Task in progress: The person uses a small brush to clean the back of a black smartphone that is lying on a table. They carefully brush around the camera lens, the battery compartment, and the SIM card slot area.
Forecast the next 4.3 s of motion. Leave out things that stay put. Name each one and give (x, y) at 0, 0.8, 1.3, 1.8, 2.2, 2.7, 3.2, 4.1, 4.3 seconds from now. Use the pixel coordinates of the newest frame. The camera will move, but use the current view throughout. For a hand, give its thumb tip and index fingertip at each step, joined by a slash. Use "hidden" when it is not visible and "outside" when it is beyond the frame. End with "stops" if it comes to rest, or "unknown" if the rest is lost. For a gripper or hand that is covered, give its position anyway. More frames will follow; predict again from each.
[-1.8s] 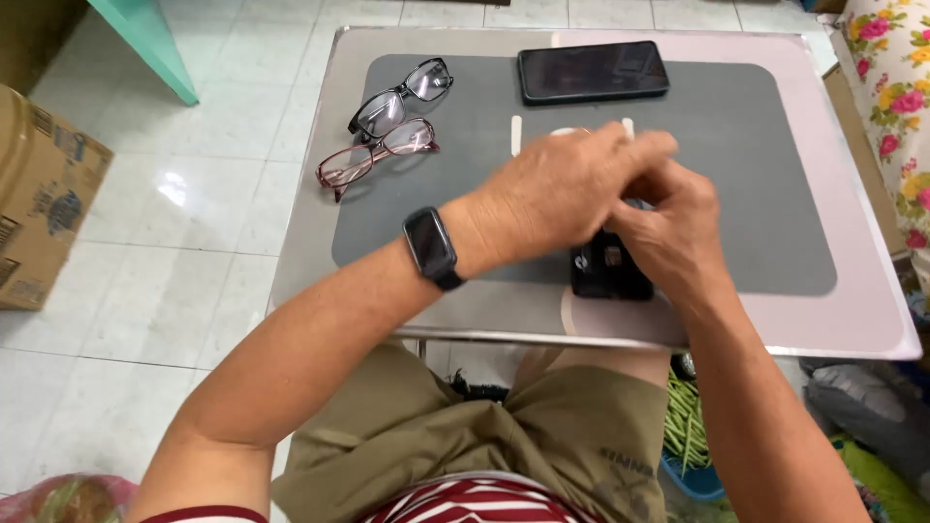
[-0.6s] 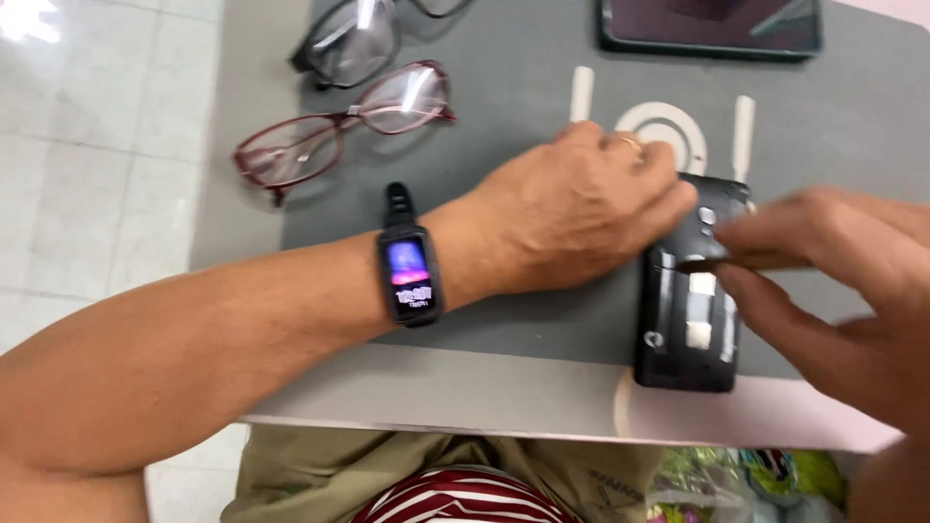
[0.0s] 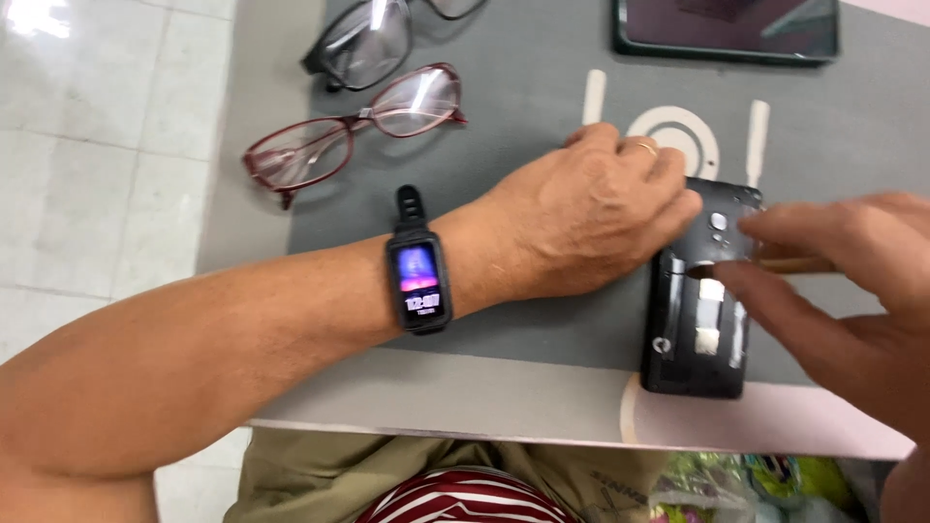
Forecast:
thin golden-brown brush-like tool: (770, 267) (758, 270) (749, 272) (746, 273) (745, 274) (743, 265) (725, 268) (695, 271) (707, 275)
left hand: (659, 206)/(653, 204) (670, 201)/(666, 205) (614, 224)/(599, 248) (607, 257)/(639, 243) (607, 235)/(634, 232) (616, 241)/(626, 232) (611, 255)/(631, 239) (607, 239)/(611, 240) (606, 240)/(621, 239)
right hand: (715, 275)/(748, 224) (743, 243)/(718, 210) (705, 268)/(696, 236) (746, 279)/(685, 262) (747, 264)/(703, 232) (700, 272)/(698, 212) (733, 246)/(720, 212) (710, 233)/(726, 226) (750, 244)/(686, 218)

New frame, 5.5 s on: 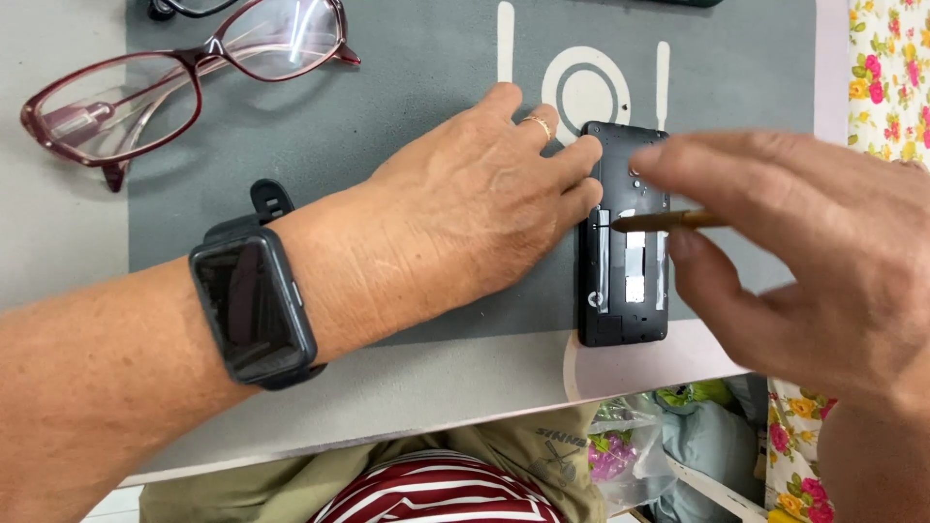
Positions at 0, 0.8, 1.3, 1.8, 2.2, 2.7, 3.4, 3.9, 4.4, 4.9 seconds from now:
thin golden-brown brush-like tool: (689, 219) (626, 224) (645, 225) (642, 224) (690, 217) (711, 224) (700, 231) (687, 228) (687, 221) (685, 231)
left hand: (551, 214)/(567, 193) (549, 219)/(565, 197) (551, 202)/(552, 196) (560, 218)/(583, 190) (587, 191)/(654, 170) (552, 194)/(576, 175) (564, 181)/(573, 186) (564, 188)/(570, 185) (563, 196)/(572, 186) (568, 204)/(574, 187)
right hand: (678, 218)/(643, 157) (691, 216)/(618, 196) (678, 213)/(650, 179) (664, 210)/(649, 171) (690, 206)/(639, 173) (664, 212)/(689, 178) (727, 217)/(691, 167) (706, 197)/(685, 173) (699, 182)/(699, 143) (694, 242)/(642, 175)

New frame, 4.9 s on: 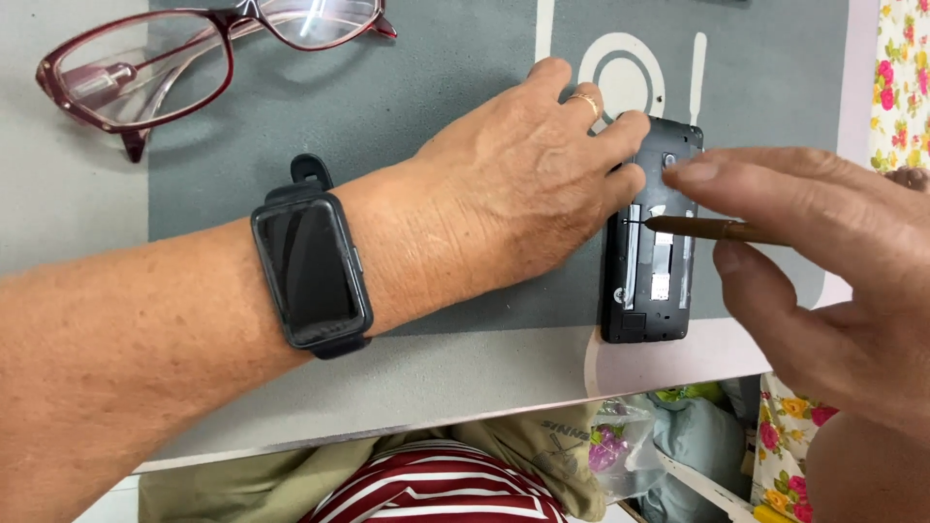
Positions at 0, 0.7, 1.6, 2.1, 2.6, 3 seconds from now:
thin golden-brown brush-like tool: (727, 230) (741, 224) (741, 226) (740, 220) (755, 218) (735, 224)
left hand: (597, 198)/(602, 180) (583, 191)/(591, 183) (593, 191)/(601, 181) (590, 199)/(601, 182) (597, 197)/(621, 180) (587, 174)/(616, 174)
right hand: (733, 241)/(688, 171) (723, 212)/(706, 156) (727, 221)/(710, 150) (737, 204)/(721, 133) (683, 234)/(695, 148) (781, 217)/(741, 191)

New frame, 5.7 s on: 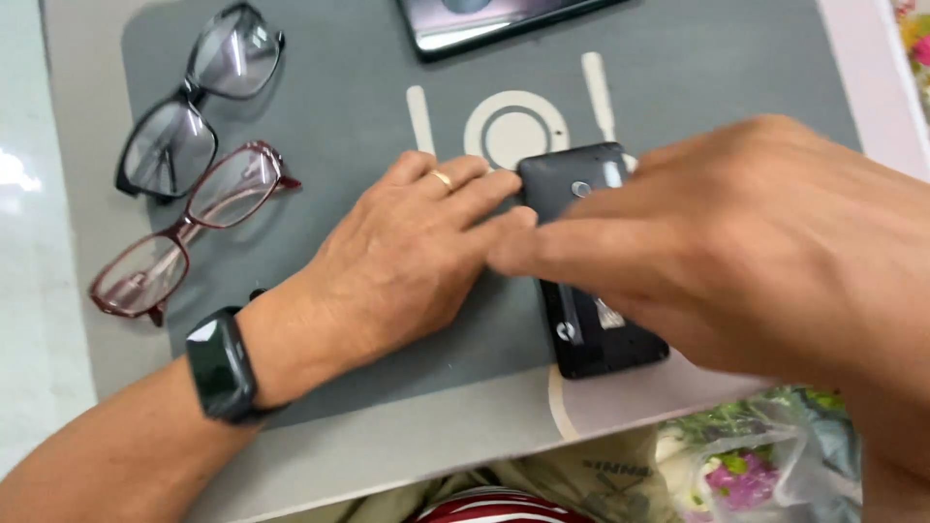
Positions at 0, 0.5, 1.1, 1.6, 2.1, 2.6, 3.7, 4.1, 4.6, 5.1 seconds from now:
thin golden-brown brush-like tool: hidden hidden (538, 223) (523, 237) (577, 224) (596, 236) (579, 263) (544, 251) (587, 236) (594, 237)
left hand: (474, 230)/(525, 212) (476, 283)/(514, 204) (489, 303)/(517, 221) (488, 296)/(508, 227) (482, 279)/(495, 240) (483, 263)/(507, 228) (475, 256)/(502, 239) (477, 257)/(502, 236) (471, 255)/(502, 237) (473, 254)/(532, 229)

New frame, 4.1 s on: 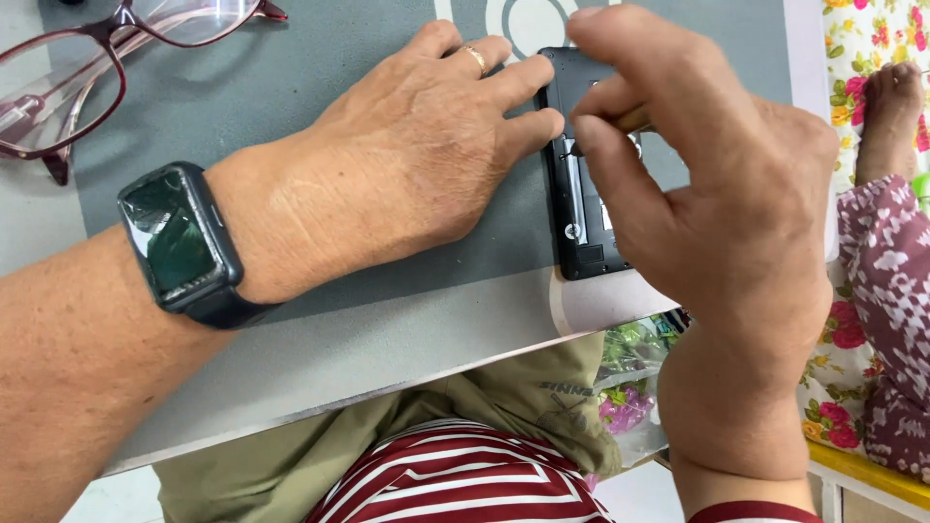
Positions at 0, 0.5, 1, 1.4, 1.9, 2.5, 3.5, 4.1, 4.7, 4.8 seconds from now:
thin golden-brown brush-like tool: (631, 119) (662, 115) (669, 116) (674, 117) (681, 118) (668, 117) (661, 123) (664, 139) (665, 132) (666, 122)
left hand: (502, 151)/(530, 132) (496, 149)/(533, 131) (508, 142)/(578, 118) (494, 130)/(510, 144) (514, 142)/(573, 115) (508, 135)/(568, 111) (530, 172)/(534, 121) (532, 146)/(587, 94) (518, 148)/(531, 127) (520, 152)/(535, 125)
right hand: (605, 108)/(597, 27) (642, 106)/(661, 27) (667, 136)/(614, 65) (674, 103)/(654, 121) (619, 98)/(670, 83) (629, 116)/(620, 83) (627, 106)/(632, 48) (651, 140)/(628, 102) (640, 100)/(653, 77) (648, 90)/(647, 59)

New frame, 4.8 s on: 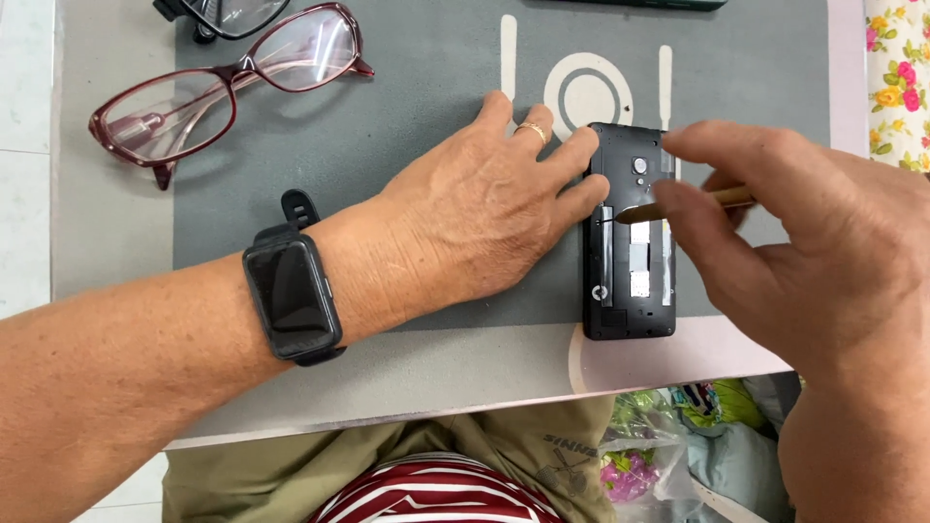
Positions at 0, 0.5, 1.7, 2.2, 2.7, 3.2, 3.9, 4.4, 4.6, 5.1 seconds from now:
thin golden-brown brush-like tool: (692, 205) (682, 205) (675, 217) (679, 215) (676, 224) (683, 215) (677, 217) (664, 222) (677, 212) (714, 228)
left hand: (552, 210)/(569, 187) (556, 228)/(590, 184) (557, 237)/(584, 189) (554, 227)/(579, 192) (556, 223)/(560, 187) (553, 211)/(553, 194) (545, 213)/(564, 189) (551, 211)/(569, 190) (524, 201)/(557, 199) (520, 185)/(564, 191)
right hand: (677, 173)/(679, 147) (653, 208)/(655, 141) (659, 219)/(650, 165) (667, 202)/(664, 162) (658, 210)/(660, 168) (660, 192)/(673, 159) (648, 193)/(659, 166) (656, 206)/(640, 169) (673, 193)/(647, 150) (705, 232)/(704, 167)

